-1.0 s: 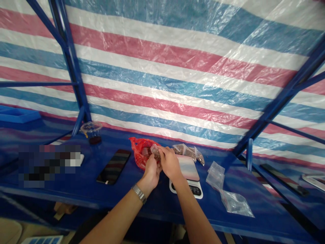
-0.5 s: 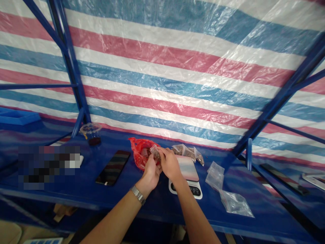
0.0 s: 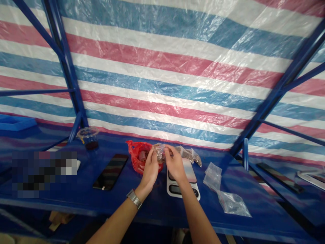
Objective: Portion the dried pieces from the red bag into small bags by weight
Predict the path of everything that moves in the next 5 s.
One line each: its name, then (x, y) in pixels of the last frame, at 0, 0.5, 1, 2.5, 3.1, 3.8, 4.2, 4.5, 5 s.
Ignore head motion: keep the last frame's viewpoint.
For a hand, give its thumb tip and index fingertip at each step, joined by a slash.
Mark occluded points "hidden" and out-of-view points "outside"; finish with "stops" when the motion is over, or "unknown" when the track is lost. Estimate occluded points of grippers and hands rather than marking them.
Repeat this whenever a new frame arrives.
small clear zip bag of dried pieces: (160, 153) (177, 168) (179, 169) (179, 169) (176, 169) (181, 161) (181, 161) (180, 162) (176, 164)
left hand: (155, 152)/(156, 147) (168, 158)/(171, 157) (166, 159)/(170, 158) (169, 158)/(174, 154) (172, 154)/(172, 152) (179, 153)/(181, 152) (178, 152)/(179, 153) (178, 152)/(178, 153) (173, 157)/(171, 160)
right hand: (165, 148)/(163, 146) (183, 157)/(181, 157) (196, 156)/(192, 157) (182, 157)/(179, 153) (179, 157)/(175, 151) (184, 153)/(185, 151) (184, 153)/(184, 148) (183, 154)/(183, 148) (179, 150)/(181, 145)

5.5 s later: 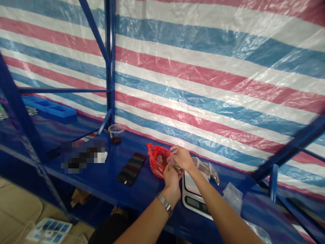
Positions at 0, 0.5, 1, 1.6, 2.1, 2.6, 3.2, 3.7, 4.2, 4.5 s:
small clear zip bag of dried pieces: (175, 167) (173, 163) (194, 170) (200, 179) (200, 179) (200, 179) (198, 180) (199, 173) (202, 175) (204, 176)
left hand: (175, 162)/(176, 162) (170, 159)/(173, 158) (187, 165)/(188, 159) (186, 166)/(188, 165) (187, 165)/(189, 164) (187, 165)/(189, 165) (193, 168)/(195, 168) (198, 166)/(196, 166) (202, 167)/(199, 166) (203, 168)/(200, 168)
right hand: (173, 155)/(170, 150) (173, 153)/(173, 150) (200, 163)/(201, 158) (215, 175)/(212, 170) (221, 181)/(215, 177) (214, 175)/(209, 174) (201, 171)/(200, 171) (204, 167)/(202, 160) (205, 168)/(204, 159) (205, 170)/(205, 160)

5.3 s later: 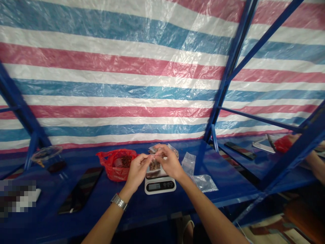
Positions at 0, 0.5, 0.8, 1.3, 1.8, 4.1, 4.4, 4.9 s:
small clear zip bag of dried pieces: (155, 164) (172, 150) (173, 149) stops
small clear zip bag: (188, 166) (187, 166) (186, 167) (185, 167) (187, 165) hidden (97, 167) (107, 160)
red plastic bag of dried pieces: (119, 165) (119, 165) (119, 165) (119, 165) (119, 165) (123, 167) (125, 165) (128, 164)
left hand: (153, 157)/(154, 160) (131, 148)/(137, 151) (133, 148)/(138, 152) (138, 152)/(143, 154) (150, 160)/(153, 163) unknown
right hand: (154, 157)/(154, 149) (181, 146)/(178, 143) (175, 159)/(166, 150) (185, 171)/(183, 165) (184, 165)/(182, 160) (134, 160)/(127, 159) (133, 161)/(130, 157) (139, 163)/(134, 158)

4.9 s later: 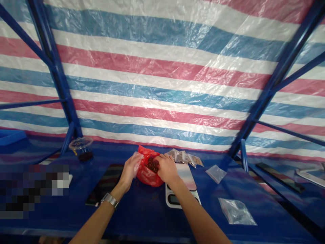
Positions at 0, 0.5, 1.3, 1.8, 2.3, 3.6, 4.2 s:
small clear zip bag: (137, 162) (139, 161) (142, 160) (150, 162) (143, 164) hidden (133, 171)
right hand: (160, 168)/(154, 162) (158, 170)/(151, 166) (156, 161)/(155, 156) (158, 163)/(146, 159) (151, 163)/(138, 159) (161, 174)/(152, 167) (152, 176)/(144, 170)

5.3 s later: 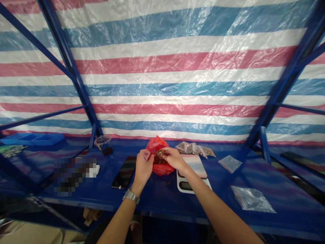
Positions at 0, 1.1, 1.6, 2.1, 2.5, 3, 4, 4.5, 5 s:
small clear zip bag: (147, 157) (156, 151) (161, 151) (142, 151) (150, 165) (146, 152) (152, 153) (153, 152) (177, 152)
left hand: (152, 155)/(150, 153) (158, 152)/(158, 150) (170, 153)/(167, 154) (151, 147)/(148, 149) (159, 151)/(154, 158) (153, 150)/(150, 152) (159, 152)/(155, 152) (155, 153)/(152, 148) (176, 157)/(172, 144)
right hand: (163, 157)/(158, 153) (161, 154)/(149, 150) (169, 152)/(155, 147) (166, 158)/(162, 155) (167, 159)/(163, 156) (163, 157)/(159, 153) (167, 148)/(159, 142) (158, 154)/(155, 153) (181, 144)/(180, 142)

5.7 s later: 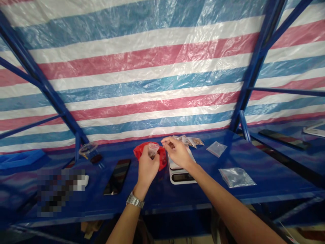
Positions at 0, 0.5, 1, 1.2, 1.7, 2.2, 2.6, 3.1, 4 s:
small clear zip bag: (153, 150) (141, 164) (134, 159) (134, 159) (138, 159) (148, 156) (146, 156) (138, 155) (180, 159)
left hand: (157, 153)/(156, 148) (147, 164)/(146, 166) (143, 162)/(139, 157) (143, 162)/(140, 157) (143, 160)/(141, 158) (151, 157)/(149, 156) (149, 157)/(148, 157) (138, 157)/(137, 153) (167, 156)/(170, 152)
right hand: (163, 145)/(161, 145) (156, 157)/(151, 156) (156, 161)/(150, 158) (155, 163)/(148, 160) (153, 156)/(149, 152) (153, 154)/(143, 155) (151, 153)/(145, 150) (145, 154)/(143, 148) (185, 147)/(183, 144)

